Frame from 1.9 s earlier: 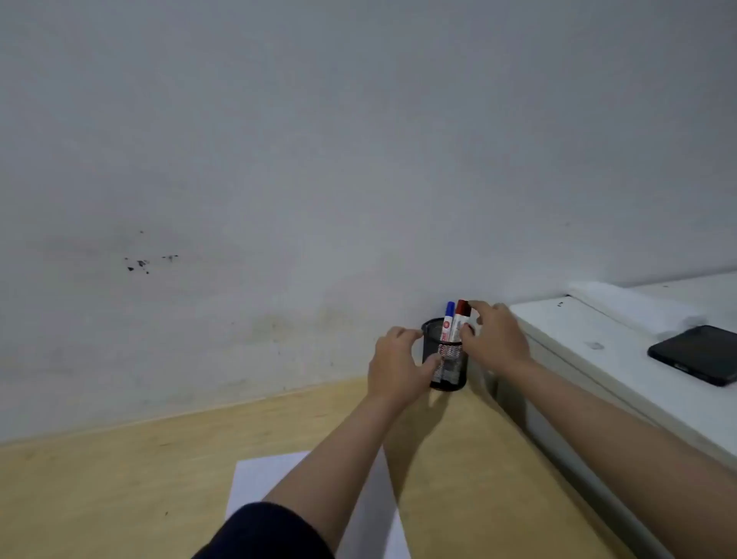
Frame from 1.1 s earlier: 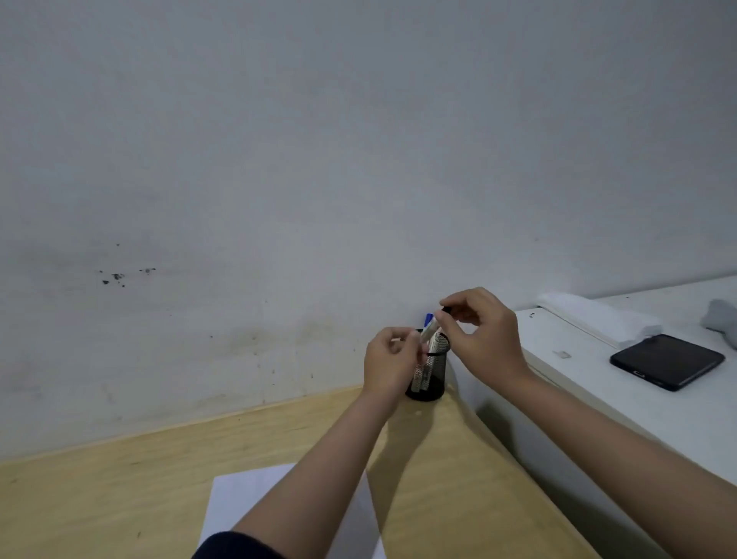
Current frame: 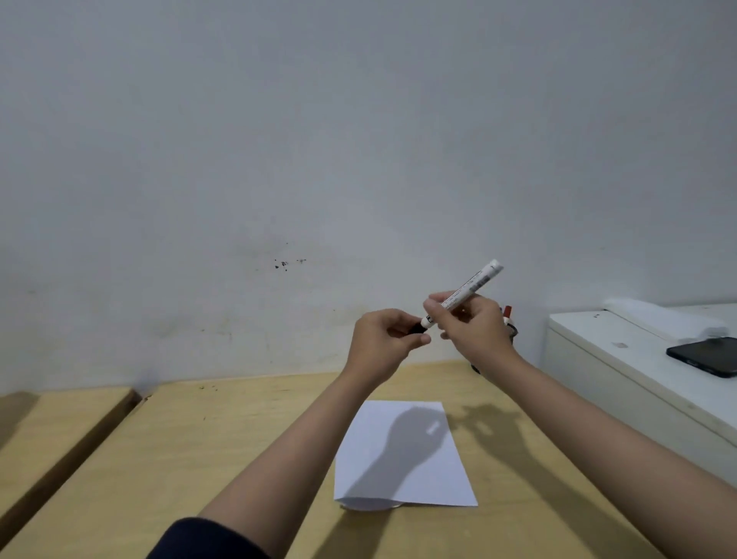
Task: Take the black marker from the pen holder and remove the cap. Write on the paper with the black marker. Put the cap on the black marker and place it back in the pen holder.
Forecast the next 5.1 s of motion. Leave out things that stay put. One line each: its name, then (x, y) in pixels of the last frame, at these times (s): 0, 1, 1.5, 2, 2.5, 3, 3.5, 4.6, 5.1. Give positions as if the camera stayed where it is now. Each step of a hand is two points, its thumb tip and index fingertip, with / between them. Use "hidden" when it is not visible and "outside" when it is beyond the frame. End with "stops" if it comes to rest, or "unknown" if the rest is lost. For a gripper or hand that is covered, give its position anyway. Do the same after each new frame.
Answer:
black marker with white barrel: (463, 293) (436, 336) (414, 350) (377, 378) (371, 388) (368, 389) (390, 380) (416, 365) (425, 345)
black marker cap: (417, 328) (355, 382) (355, 387) (355, 387) (355, 387) (355, 387) (355, 387) (373, 360) (379, 339)
left hand: (429, 338)/(425, 326) (354, 389)/(359, 382) (346, 391)/(344, 379) (350, 437)/(345, 426) (349, 437)/(342, 427) (349, 442)/(342, 427) (344, 420)/(339, 424) (370, 356)/(376, 353) (375, 338)/(377, 335)
right hand: (427, 300)/(430, 300) (413, 346)/(408, 343) (390, 358)/(390, 361) (346, 386)/(357, 386) (351, 395)/(359, 397) (348, 399)/(357, 400) (368, 366)/(377, 376) (388, 362)/(390, 361) (390, 344)/(392, 339)

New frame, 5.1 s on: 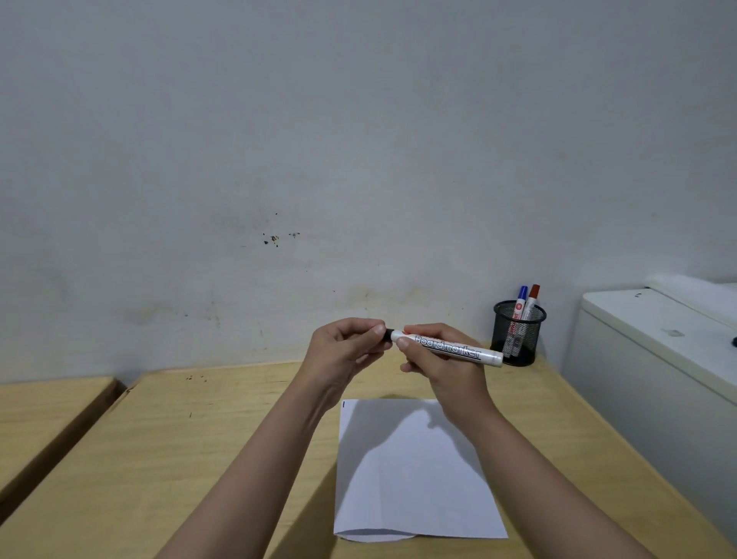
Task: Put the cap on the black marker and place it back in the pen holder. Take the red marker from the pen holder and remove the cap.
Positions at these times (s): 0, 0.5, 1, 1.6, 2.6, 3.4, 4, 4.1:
black marker with white barrel: (447, 347) (436, 324) (556, 274) (535, 318) (522, 322) stops
black marker cap: (387, 334) (416, 304) (568, 234) (544, 293) hidden (531, 292) stops
red marker with white barrel: (525, 322) (525, 322) (525, 322) (525, 322) (513, 291) (489, 284) (471, 309) (460, 319)
red marker cap: (534, 292) (534, 292) (534, 292) (534, 292) (516, 299) (434, 316) (366, 353) (358, 367)
left hand: (382, 332)/(384, 327) (419, 299)/(410, 289) (502, 287)/(488, 289) (521, 309)/(502, 307) (513, 289)/(515, 297) (440, 327)/(435, 319) (363, 350)/(368, 343) (357, 363)/(357, 357)
right hand: (401, 341)/(403, 335) (437, 327)/(447, 312) (551, 262)/(575, 221) (535, 300)/(543, 285) (514, 309)/(523, 285) (449, 288)/(448, 292) (436, 317)/(434, 316) (429, 329)/(428, 328)

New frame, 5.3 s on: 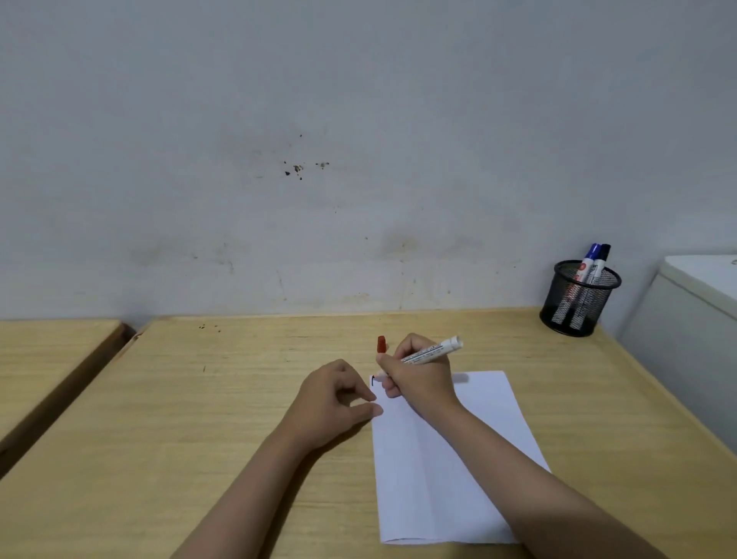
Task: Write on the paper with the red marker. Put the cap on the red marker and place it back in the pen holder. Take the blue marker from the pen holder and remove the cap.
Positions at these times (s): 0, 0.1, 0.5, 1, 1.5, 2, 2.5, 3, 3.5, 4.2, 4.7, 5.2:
red marker with white barrel: (421, 357) (420, 357) (416, 357) (431, 356) (455, 336) (496, 336) (509, 331) (521, 310) (534, 312) (659, 233) (603, 287) (603, 287)
red marker cap: (381, 343) (381, 343) (381, 343) (381, 343) (380, 340) (410, 315) (420, 323) (433, 318) (494, 268) (671, 197) (607, 253) (607, 253)
left hand: (382, 410)/(376, 398) (382, 408)/(378, 393) (382, 406)/(377, 395) (381, 407)/(375, 397) (382, 342)/(389, 325) (403, 314)/(410, 305) (414, 321)/(425, 319) (428, 318)/(438, 314) (506, 267)/(495, 269) (593, 275)/(569, 268) (594, 274)/(565, 266) (592, 274)/(568, 271)
right hand: (377, 354)/(397, 363) (383, 356)/(401, 364) (384, 358)/(397, 367) (391, 349)/(406, 360) (416, 316)/(421, 320) (453, 324)/(450, 320) (443, 328)/(441, 315) (454, 312)/(450, 304) (517, 302)/(514, 274) (654, 226)/(673, 184) (606, 261)/(610, 235) (589, 247)/(596, 247)

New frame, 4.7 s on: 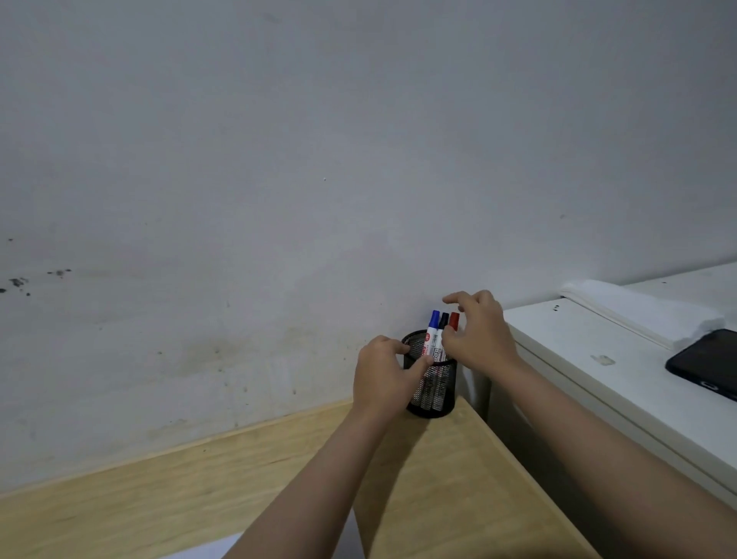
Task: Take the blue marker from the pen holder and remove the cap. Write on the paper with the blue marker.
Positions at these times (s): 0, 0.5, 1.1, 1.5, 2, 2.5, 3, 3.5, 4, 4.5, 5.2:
blue marker with white barrel: (427, 352) (423, 350) (397, 346) (327, 401) (297, 451) (322, 439) (325, 459) (288, 485) (226, 513) (233, 510) (237, 508)
blue marker cap: (434, 318) (430, 317) (370, 381) (243, 527) outside (116, 536) (157, 508) (167, 514) stops
left hand: (431, 350)/(407, 342) (429, 351)/(410, 348) (386, 357)/(391, 368) (270, 485)/(288, 462) outside (108, 540)/(114, 522) (156, 523)/(170, 489) outside/(138, 541) outside outside outside
right hand: (445, 329)/(445, 301) (425, 319)/(431, 318) (371, 402)/(382, 375) (291, 406)/(296, 413) (213, 477)/(218, 508) (246, 477)/(227, 457) (264, 501)/(253, 495) (220, 515)/(222, 523) (155, 536)/(179, 543) (175, 534)/(189, 548) (181, 534)/(194, 544)

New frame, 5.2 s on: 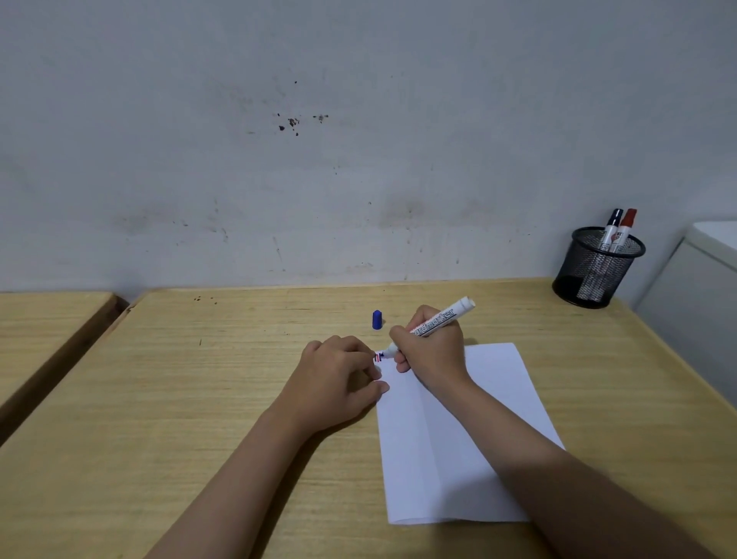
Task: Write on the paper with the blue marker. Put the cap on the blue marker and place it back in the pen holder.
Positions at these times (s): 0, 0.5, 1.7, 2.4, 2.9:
blue marker with white barrel: (430, 326) (451, 321) (564, 292) (584, 297) (711, 181)
blue marker cap: (377, 319) (377, 319) (458, 277) (548, 225) outside
left hand: (385, 384)/(377, 378) (383, 323)/(381, 306) (442, 281)/(460, 274) (547, 224)/(541, 211) (610, 228)/(589, 216)
right hand: (396, 330)/(412, 336) (412, 299)/(417, 306) (481, 284)/(481, 277) (554, 264)/(569, 231) (735, 145)/outside

